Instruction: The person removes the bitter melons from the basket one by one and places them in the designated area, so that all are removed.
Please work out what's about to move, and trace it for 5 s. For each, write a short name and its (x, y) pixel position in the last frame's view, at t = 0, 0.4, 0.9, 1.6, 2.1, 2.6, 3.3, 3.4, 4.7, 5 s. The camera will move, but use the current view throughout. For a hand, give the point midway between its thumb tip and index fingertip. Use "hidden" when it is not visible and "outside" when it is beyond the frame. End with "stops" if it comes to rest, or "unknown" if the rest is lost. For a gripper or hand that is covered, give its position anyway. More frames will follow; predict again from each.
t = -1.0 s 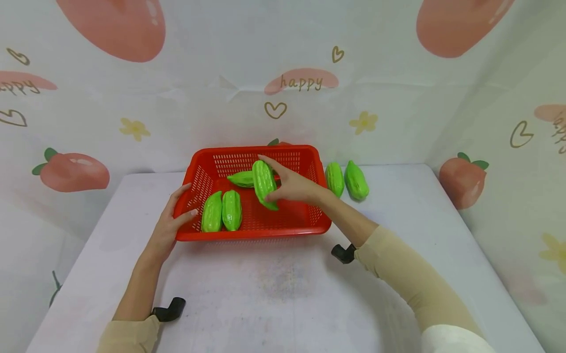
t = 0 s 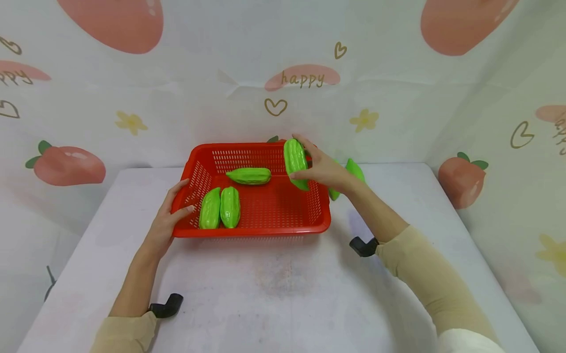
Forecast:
green bitter melon: (295, 163) (312, 159) (329, 154) (352, 159) (367, 162) (374, 168) (373, 175) (373, 176) (364, 179) (365, 178)
right hand: (288, 154) (305, 149) (324, 143) (351, 149) (365, 153) (372, 159) (370, 167) (371, 168) (362, 170) (365, 169)

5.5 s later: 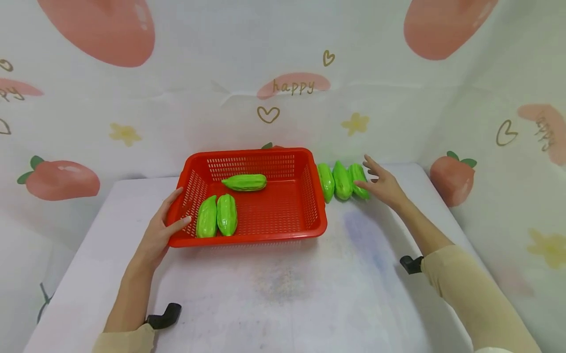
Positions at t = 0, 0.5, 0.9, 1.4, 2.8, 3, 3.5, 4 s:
left hand: (182, 203) (182, 205) (181, 204) (180, 200) (185, 190) stops
right hand: (359, 169) (347, 165) (331, 165) (311, 167) (264, 165) (258, 166) (244, 163) (237, 154)

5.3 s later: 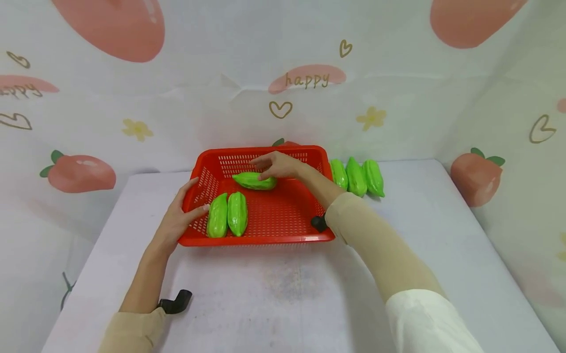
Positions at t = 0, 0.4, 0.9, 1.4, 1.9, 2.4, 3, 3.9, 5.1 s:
green bitter melon: (255, 180) (254, 183) (253, 184) (253, 189) (254, 183) (255, 177) (262, 181) (294, 176) (331, 178)
right hand: (250, 172) (250, 179) (245, 184) (246, 186) (247, 180) (248, 173) (255, 178) (288, 174) (328, 175)

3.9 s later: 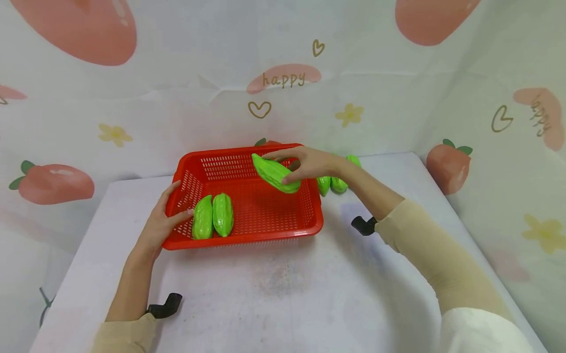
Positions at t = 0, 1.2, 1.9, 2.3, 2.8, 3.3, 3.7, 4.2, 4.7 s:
green bitter melon: (276, 174) (309, 174) (326, 180) (338, 186) (339, 196) (338, 209) (337, 213) (339, 212) (341, 213)
right hand: (269, 172) (308, 171) (325, 177) (336, 185) (338, 195) (337, 206) stops

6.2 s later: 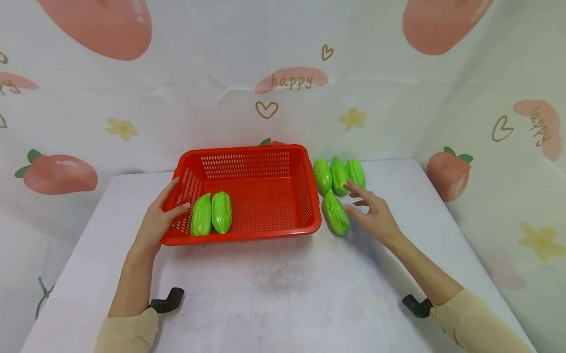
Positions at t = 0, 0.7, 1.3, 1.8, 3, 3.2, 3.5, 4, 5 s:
right hand: (344, 194) (324, 187) (292, 188) (267, 193) (230, 200) (226, 199) (219, 199) (214, 199) (211, 208)

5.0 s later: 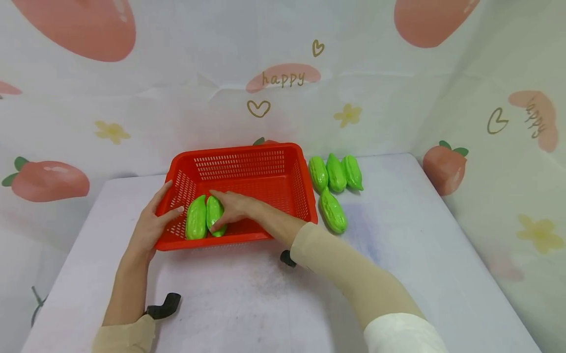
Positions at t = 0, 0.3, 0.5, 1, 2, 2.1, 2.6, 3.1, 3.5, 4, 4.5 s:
green bitter melon: (216, 215) (216, 215) (216, 215) (216, 206) (221, 190) (224, 187) (242, 175) (258, 177) (269, 176) (283, 178) (304, 178)
right hand: (205, 210) (206, 211) (207, 211) (206, 200) (212, 179) (215, 175) (235, 163) (250, 164) (263, 162) (278, 166) (300, 167)

